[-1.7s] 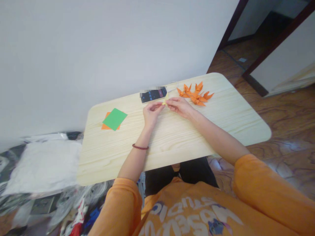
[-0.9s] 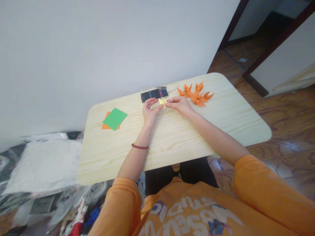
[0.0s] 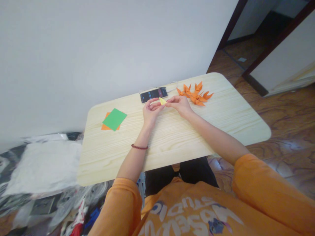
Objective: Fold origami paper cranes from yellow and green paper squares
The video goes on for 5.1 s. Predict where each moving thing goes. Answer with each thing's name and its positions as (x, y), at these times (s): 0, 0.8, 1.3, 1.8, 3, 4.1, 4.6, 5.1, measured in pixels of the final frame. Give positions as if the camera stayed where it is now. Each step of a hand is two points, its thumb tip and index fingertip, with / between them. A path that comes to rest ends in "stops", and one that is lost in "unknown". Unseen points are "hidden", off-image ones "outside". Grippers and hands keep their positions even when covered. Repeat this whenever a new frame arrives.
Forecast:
left hand: (165, 106)/(158, 99) (168, 108)/(161, 102) (166, 108)/(159, 106) (163, 104)/(160, 104) (163, 105)/(161, 104) (164, 104)/(159, 101) (164, 104)/(162, 104) (162, 104)/(160, 100)

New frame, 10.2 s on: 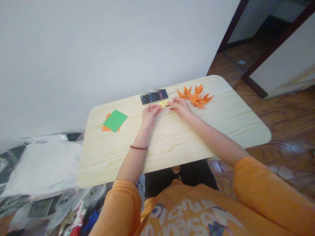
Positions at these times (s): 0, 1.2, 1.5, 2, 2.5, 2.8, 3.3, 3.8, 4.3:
yellow paper crane: (164, 104) (164, 104) (166, 104) (164, 108) (162, 111) (162, 111) (163, 113) (163, 112) (162, 111)
left hand: (162, 105)/(157, 106) (160, 106)/(158, 104) (162, 108)/(160, 100) (165, 111)/(163, 106) (165, 109)/(164, 109) (166, 110)/(164, 111) (167, 111)/(165, 112) (168, 109)/(165, 110) (165, 107)/(163, 108)
right hand: (166, 102)/(171, 103) (169, 103)/(172, 100) (171, 101)/(174, 99) (168, 106)/(168, 104) (165, 104)/(163, 103) (165, 106)/(164, 105) (166, 109)/(168, 108) (167, 107)/(168, 108) (165, 105)/(167, 105)

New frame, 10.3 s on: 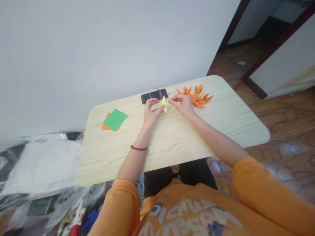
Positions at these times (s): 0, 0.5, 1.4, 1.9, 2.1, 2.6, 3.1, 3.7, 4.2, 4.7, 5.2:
yellow paper crane: (164, 104) (165, 112) (164, 105) (163, 102) (163, 105) (164, 107) (180, 99) (189, 100) stops
green paper square: (115, 120) (115, 120) (115, 120) (115, 120) (115, 120) (115, 120) (115, 120) (115, 120) (115, 120) (112, 118) (112, 109)
left hand: (165, 107)/(157, 101) (167, 114)/(159, 102) (159, 104)/(158, 105) (153, 105)/(153, 102) (154, 106)/(154, 104) (155, 105)/(157, 103) (164, 107)/(164, 105) (163, 108)/(163, 105) (150, 109)/(151, 106) (129, 115)/(128, 115) (112, 107)/(115, 111)
right hand: (166, 100)/(169, 103) (165, 105)/(166, 104) (165, 101)/(169, 104) (168, 99)/(173, 101) (167, 106)/(166, 98) (166, 105)/(169, 104) (183, 96)/(183, 96) (190, 97)/(191, 98) (166, 102)/(164, 102) (152, 113)/(148, 112) (151, 114)/(148, 113)

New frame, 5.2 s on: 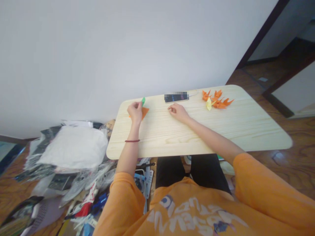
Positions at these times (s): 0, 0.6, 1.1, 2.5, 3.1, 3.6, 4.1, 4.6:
green paper square: (143, 102) (178, 102) (182, 107) (188, 105) (187, 108) (188, 110) stops
left hand: (141, 101)/(142, 105) (167, 95)/(167, 101) (178, 106)/(176, 103) (185, 109)/(180, 107) (182, 106)/(179, 106) (183, 107)/(180, 106) (183, 107)/(182, 103) (183, 107)/(182, 103)
right hand: (171, 112)/(168, 111) (183, 103)/(187, 95) (189, 106)/(184, 102) (187, 105)/(187, 103) (185, 109)/(185, 108) stops

